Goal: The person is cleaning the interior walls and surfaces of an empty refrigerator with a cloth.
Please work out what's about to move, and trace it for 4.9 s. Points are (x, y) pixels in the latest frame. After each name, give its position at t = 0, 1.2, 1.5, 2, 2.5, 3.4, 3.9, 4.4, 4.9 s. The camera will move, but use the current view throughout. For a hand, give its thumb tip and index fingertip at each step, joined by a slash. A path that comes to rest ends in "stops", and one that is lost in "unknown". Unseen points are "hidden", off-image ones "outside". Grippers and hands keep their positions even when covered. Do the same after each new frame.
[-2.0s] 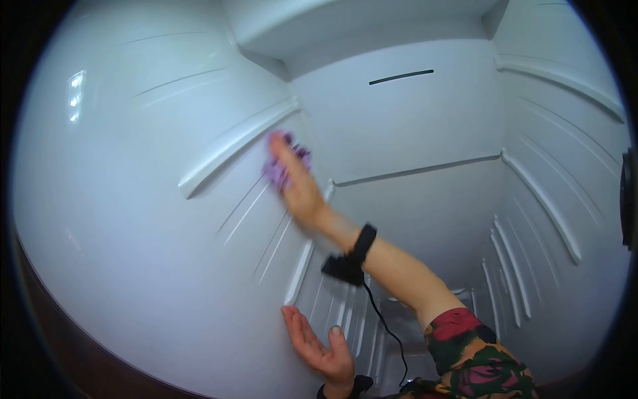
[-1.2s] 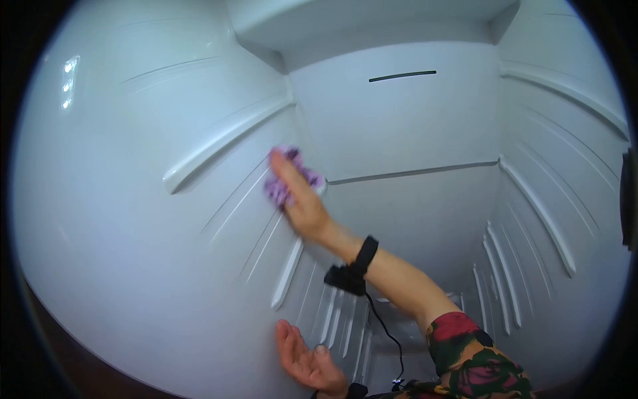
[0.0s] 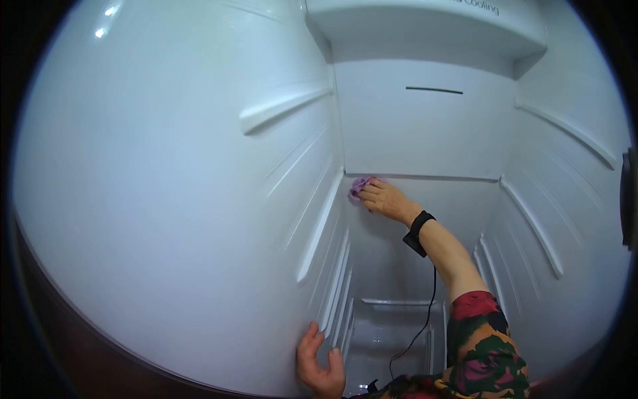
purple cleaning cloth: (360, 189) (336, 74) (339, 64) outside outside hidden outside (114, 296) (279, 397)
left hand: (332, 350)/(321, 336) (336, 354)/(331, 343) (329, 353)/(325, 342) (334, 358)/(333, 350) (336, 356)/(334, 349) (346, 363)/(346, 355) outside outside outside
right hand: (370, 201)/(364, 197) (342, 90)/(338, 78) (338, 81)/(332, 75) (244, 0)/outside outside unknown

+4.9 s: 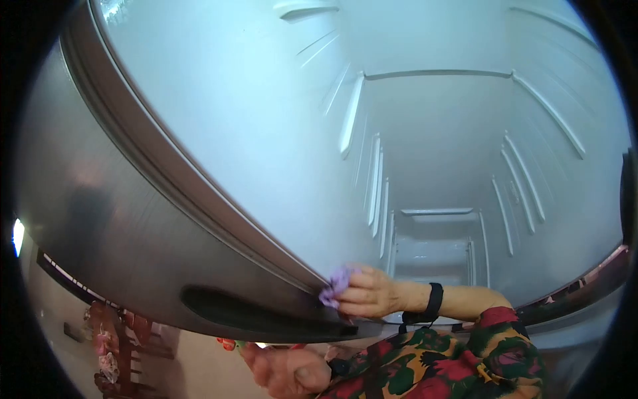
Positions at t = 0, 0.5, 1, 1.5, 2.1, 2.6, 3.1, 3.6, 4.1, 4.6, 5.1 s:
purple cleaning cloth: (336, 286) (165, 261) (359, 318) (345, 296) (379, 280) (384, 256) (388, 182) (389, 230) (388, 161) (372, 184) (381, 139)
left hand: (298, 361)/(267, 358) (288, 363)/(250, 352) (314, 381)/(280, 366) (346, 355)/(315, 336) (372, 320)/(345, 294) (368, 288)/(355, 279) (368, 285)/(360, 279) (363, 293)/(353, 290) (368, 281)/(362, 271) (372, 282)/(363, 278) (359, 289)/(356, 281)
right hand: (340, 302)/(330, 296) (251, 326)/(222, 306) (378, 325)/(365, 326) (344, 303)/(345, 290) (373, 274)/(383, 256) (378, 258)/(383, 242) (387, 183)/(384, 180) (386, 224)/(386, 212) (382, 180)/(383, 172) (381, 189)/(382, 169) (381, 150)/(383, 140)

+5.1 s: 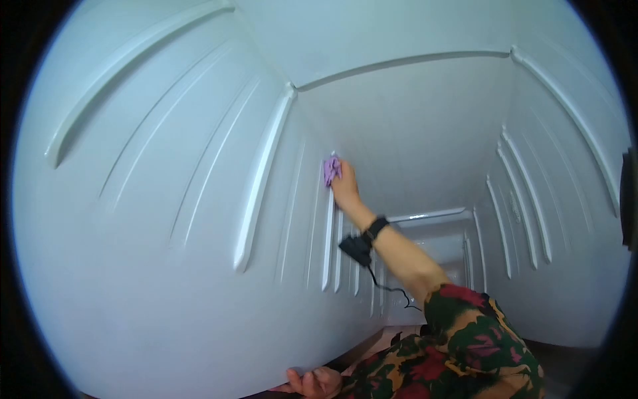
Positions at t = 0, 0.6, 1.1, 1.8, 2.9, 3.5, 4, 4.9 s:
purple cleaning cloth: (332, 170) (286, 191) (192, 239) hidden (352, 131) (388, 153) (373, 288) (375, 249)
left hand: (310, 370)/(304, 366) (316, 374)/(311, 371) (315, 373)/(309, 370) (315, 378)/(312, 374) (322, 378)/(318, 371) (321, 385)/(316, 378) (368, 343)/(364, 338) (384, 345)/(383, 339)
right hand: (334, 185)/(335, 171) (295, 180)/(290, 152) (202, 260)/(183, 240) unknown

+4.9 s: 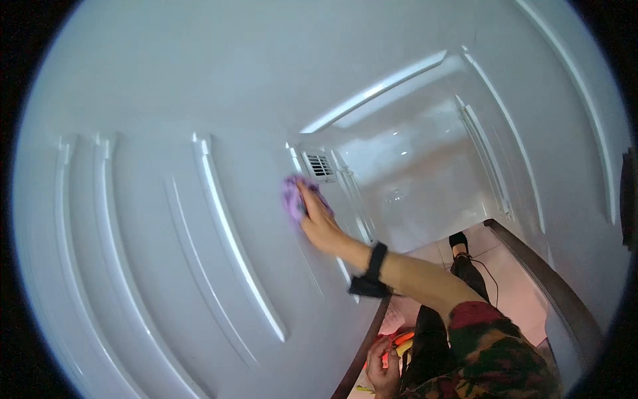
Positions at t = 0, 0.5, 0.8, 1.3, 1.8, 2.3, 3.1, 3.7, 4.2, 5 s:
purple cleaning cloth: (301, 199) (320, 310) (286, 235) (222, 223) (325, 336) (452, 59) (462, 47) (465, 124) (515, 118) (467, 44)
left hand: (392, 347)/(387, 339) (402, 341)/(397, 334) (405, 340)/(403, 332) (399, 349)/(396, 340) (414, 327)/(410, 317) (413, 284)/(411, 278) (422, 245)/(421, 240) (447, 221)/(444, 206) (495, 98)/(495, 85) (473, 41)/(467, 43)
right hand: (293, 196)/(293, 165) (337, 312)/(323, 311) (277, 216)/(248, 199) (220, 205)/(211, 194) (331, 325)/(325, 317) (447, 63)/(449, 54) (466, 66)/(464, 51) (480, 114)/(473, 98) (597, 227)/(610, 191) (575, 272)/(575, 256)

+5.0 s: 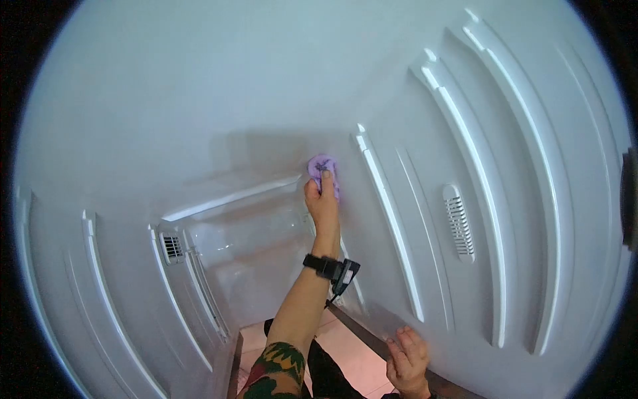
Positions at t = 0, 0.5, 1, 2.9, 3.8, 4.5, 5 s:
purple cleaning cloth: (323, 174) (321, 173) (322, 182) (342, 258) (301, 27) (309, 87) (318, 143)
left hand: (329, 174)/(325, 172) (326, 170)/(320, 168) (326, 169)/(324, 166) (338, 245)/(337, 236) (328, 1)/outside (278, 60)/(311, 24) (296, 169)/(312, 149)
right hand: (395, 348)/(391, 340) (392, 350)/(388, 344) (394, 326)/(392, 316) (380, 303)/(377, 293) (377, 306)/(379, 296) (380, 306)/(382, 298) (381, 303)/(383, 298)

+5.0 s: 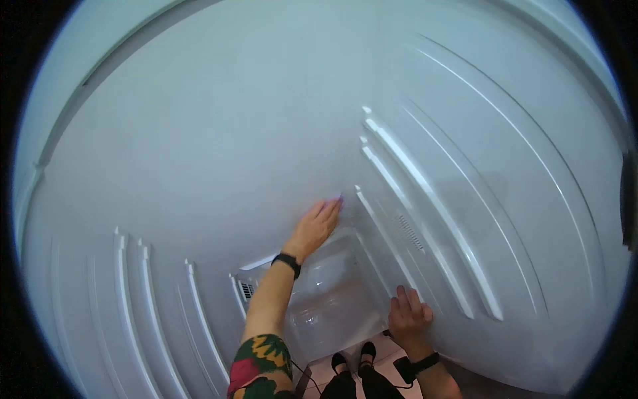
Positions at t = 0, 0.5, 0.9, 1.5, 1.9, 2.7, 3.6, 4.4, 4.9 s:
purple cleaning cloth: (338, 201) (208, 191) (276, 261) (356, 271) (327, 301) (282, 285) (351, 273) (364, 281) (372, 313)
left hand: (328, 221)/(335, 206) (241, 194)/(229, 182) (272, 268)/(274, 256) (355, 277)/(356, 268) (326, 302)/(327, 297) (297, 280)/(281, 276) (350, 270)/(348, 261) (368, 289)/(366, 280) (371, 303)/(370, 298)
right hand: (398, 304)/(399, 300) (399, 305)/(399, 301) (392, 314)/(387, 309) (366, 339)/(366, 336) (365, 337)/(365, 334) (362, 332)/(363, 329) (364, 334)/(365, 330) (367, 338)/(368, 334) (371, 349)/(373, 345)

